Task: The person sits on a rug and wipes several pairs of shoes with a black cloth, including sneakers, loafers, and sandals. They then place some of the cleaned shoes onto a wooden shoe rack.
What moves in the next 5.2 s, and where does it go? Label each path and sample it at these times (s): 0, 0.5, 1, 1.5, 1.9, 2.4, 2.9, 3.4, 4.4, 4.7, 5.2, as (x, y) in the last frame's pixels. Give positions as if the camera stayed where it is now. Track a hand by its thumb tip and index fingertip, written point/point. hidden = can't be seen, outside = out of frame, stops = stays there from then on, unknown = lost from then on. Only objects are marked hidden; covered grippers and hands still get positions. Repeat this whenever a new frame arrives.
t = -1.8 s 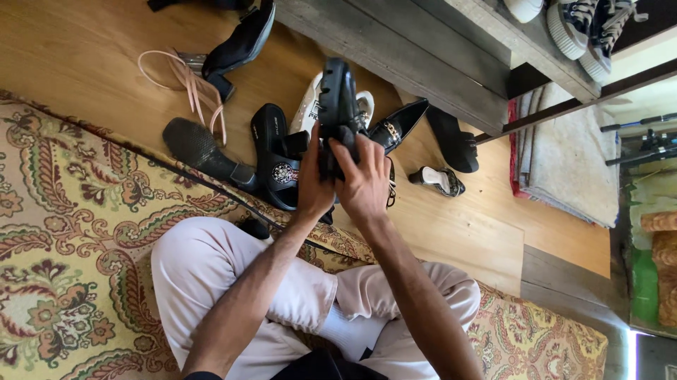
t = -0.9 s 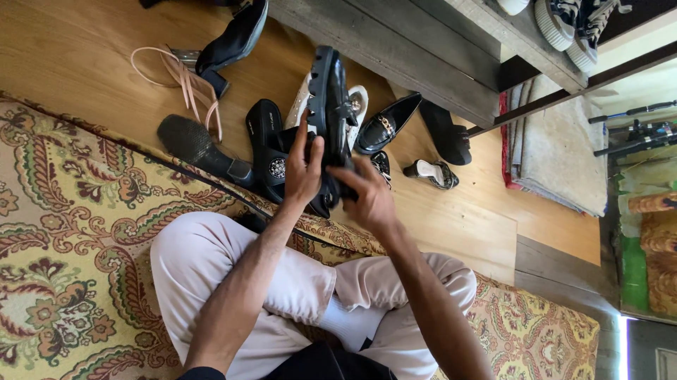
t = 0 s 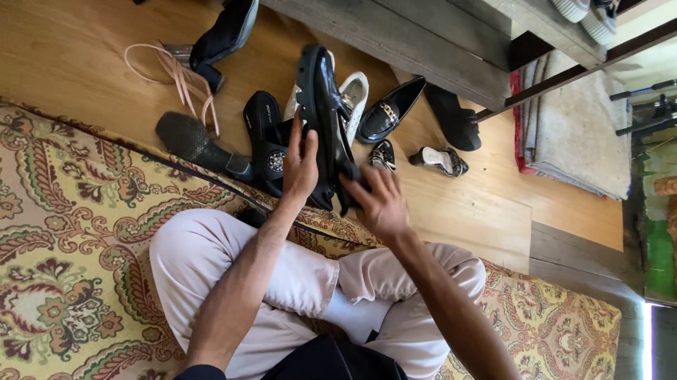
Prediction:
black chunky loafer with gold chain: (323, 118) (310, 124) (343, 129) (346, 132) (364, 158) (360, 161) (361, 162) (358, 163) (340, 144) (354, 164) (340, 133)
black wiping cloth: (348, 182) (338, 173) (362, 111) (358, 103) (412, 96) (409, 105) (406, 108) (394, 130) (365, 187) (406, 158) (373, 187)
left hand: (312, 131)/(296, 109) (301, 134)/(285, 123) (334, 147)/(323, 116) (342, 157)/(328, 126) (345, 169)/(344, 141) (338, 168)/(349, 147) (339, 170)/(356, 152) (339, 166)/(356, 148) (315, 155)/(329, 156) (324, 167)/(338, 162) (326, 148)/(333, 129)
right hand: (360, 196)/(342, 180) (343, 192)/(328, 172) (361, 146)/(355, 113) (359, 150)/(351, 121) (405, 99)/(408, 78) (403, 131)/(396, 101) (407, 143)/(393, 109) (398, 155)/(384, 130) (370, 175)/(370, 159) (406, 153)/(410, 136) (376, 174)/(376, 157)

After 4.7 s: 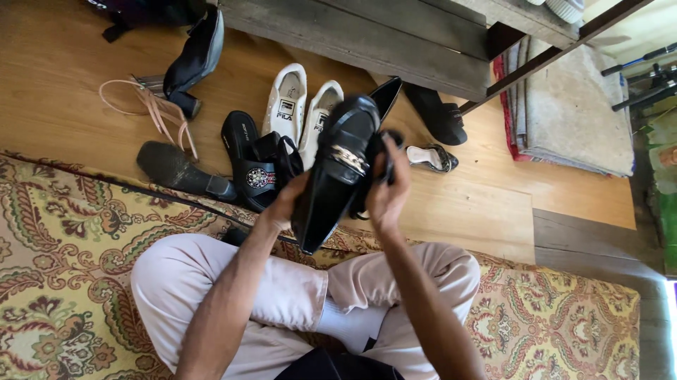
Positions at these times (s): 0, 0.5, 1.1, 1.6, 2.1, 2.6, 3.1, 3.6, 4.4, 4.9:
black chunky loafer with gold chain: (337, 171) (315, 143) (339, 154) (341, 157) (346, 165) (343, 149) (330, 147) (335, 151) (345, 162) (303, 152)
black wiping cloth: (381, 160) (350, 193) (359, 163) (372, 183) (370, 124) (344, 160) (331, 198) (360, 134) (383, 126) (339, 216)
left hand: (307, 177)/(322, 170) (303, 159)/(309, 139) (319, 168)/(318, 146) (325, 171)/(315, 137) (336, 180)/(327, 145) (325, 172)/(322, 144) (310, 164)/(309, 142) (330, 176)/(314, 144) (327, 171)/(336, 174) (280, 175)/(292, 183)
right hand: (380, 156)/(382, 139) (353, 180)/(349, 163) (359, 187)/(351, 151) (372, 184)/(363, 162) (373, 151)/(367, 120) (350, 185)/(340, 159) (344, 218)/(324, 197) (365, 153)/(359, 126) (377, 119)/(375, 103) (344, 200)/(338, 193)

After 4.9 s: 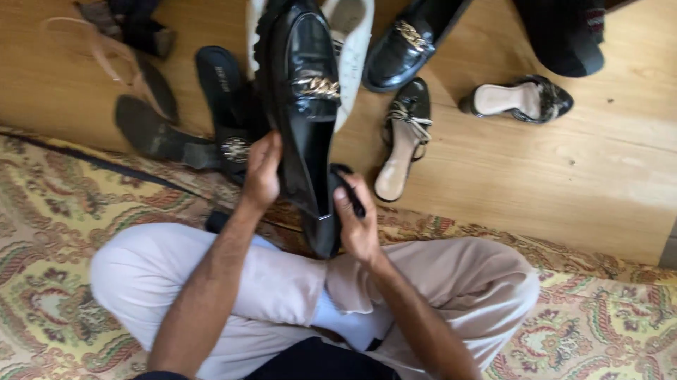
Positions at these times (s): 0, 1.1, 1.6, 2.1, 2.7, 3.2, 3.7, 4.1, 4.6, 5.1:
black chunky loafer with gold chain: (300, 103) (368, 219) (362, 241) (370, 225) (313, 231) (271, 217) (194, 259) (198, 248) (261, 246) (302, 204)
black wiping cloth: (331, 211) (477, 206) (447, 225) (463, 250) (402, 248) (321, 267) (285, 295) (331, 331) (412, 313) (394, 293)
left hand: (267, 140)/(286, 149) (326, 186)/(331, 194) (354, 254)/(364, 264) (263, 291)/(303, 251) (331, 281)/(295, 223) (217, 208)/(227, 176) (102, 234)/(165, 205) (73, 246)/(170, 190) (152, 255)/(244, 183) (193, 217)/(237, 141)
right hand: (340, 189)/(335, 176) (497, 176)/(487, 156) (427, 202)/(435, 172) (448, 201)/(463, 179) (361, 213)/(393, 177) (276, 234)/(290, 231) (240, 244)/(241, 236) (300, 299)/(291, 276) (379, 279)/(368, 268) (427, 261)/(423, 272)

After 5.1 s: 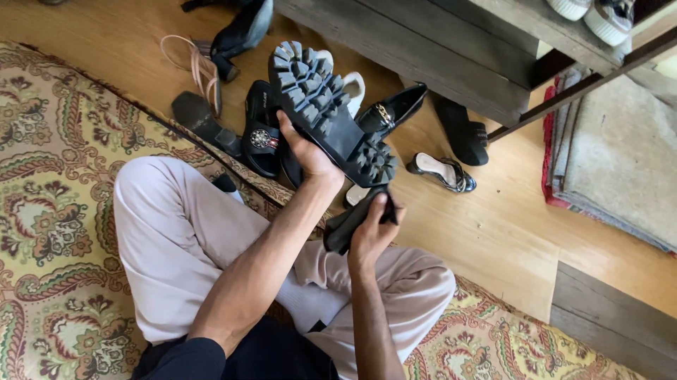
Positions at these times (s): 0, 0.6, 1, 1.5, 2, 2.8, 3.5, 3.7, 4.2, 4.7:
black chunky loafer with gold chain: (328, 116) (328, 121) (302, 115) (279, 90) (267, 116) (267, 116) (347, 155) (365, 162) (389, 158) (399, 149)
black wiping cloth: (358, 220) (368, 192) (346, 207) (315, 140) (213, 68) (344, 144) (378, 208) (399, 220) (427, 218) (427, 218)
left hand: (278, 96)/(310, 74) (290, 95)/(321, 105) (261, 96)/(303, 107) (301, 106)/(305, 113) (283, 141)/(277, 132) (275, 141)/(265, 136) (356, 180)/(333, 171) (372, 191)/(380, 155) (406, 163)/(385, 166) (429, 151)/(407, 140)
right hand: (382, 192)/(378, 206) (365, 181)/(370, 180) (352, 191)/(357, 182) (338, 132)/(342, 120) (286, 102)/(261, 75) (349, 137)/(350, 130) (378, 181)/(396, 161) (399, 192)/(396, 174) (421, 188)/(416, 193) (425, 196)/(408, 196)

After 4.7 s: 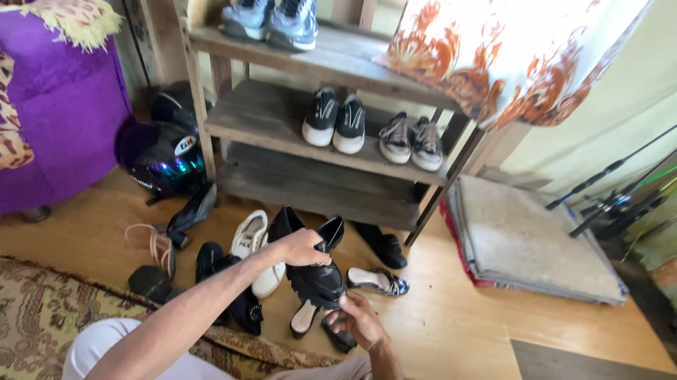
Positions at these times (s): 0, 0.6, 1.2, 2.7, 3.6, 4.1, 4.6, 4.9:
black chunky loafer with gold chain: (309, 266) (355, 146) (357, 59) (353, 35) (355, 40) stops
left hand: (328, 262)/(310, 258) (372, 143)/(359, 131) (369, 54)/(368, 33) (341, 67)/(332, 47) (341, 70)/(336, 52) (338, 75)/(339, 60) (286, 97)/(290, 96) (255, 150)/(249, 149)
right hand: (339, 298)/(330, 303) (377, 190)/(363, 193) (360, 93)/(353, 104) (353, 47)/(351, 64) (357, 55)/(355, 71) (339, 61)/(345, 64) (313, 101)/(317, 104) (270, 154)/(283, 159)

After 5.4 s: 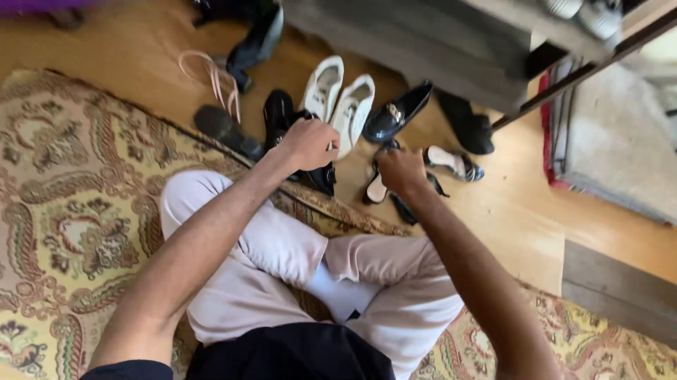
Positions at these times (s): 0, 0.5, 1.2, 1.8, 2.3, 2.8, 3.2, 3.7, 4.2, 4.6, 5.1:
black wiping cloth: (415, 201) (420, 188) (408, 181) (339, 186) (324, 182) (335, 186) (357, 190) (378, 181) (397, 169) (413, 164) (441, 161)
left hand: (338, 146)/(330, 155) (352, 185)/(352, 185) (345, 175)/(341, 170) (341, 153)/(340, 165) (319, 148)/(328, 161) (338, 151)/(349, 150) (361, 155)/(365, 150) (389, 165)/(379, 155) (390, 174)/(379, 173) (399, 160)/(386, 156) (398, 129)/(404, 110)
right hand: (386, 169)/(386, 165) (393, 205)/(412, 183) (425, 186)/(424, 178) (362, 148)/(359, 149) (344, 141)/(335, 139) (352, 145)/(342, 142) (377, 151)/(369, 152) (406, 147)/(394, 163) (410, 146)/(410, 156) (421, 162)/(422, 157) (455, 161)/(451, 162)

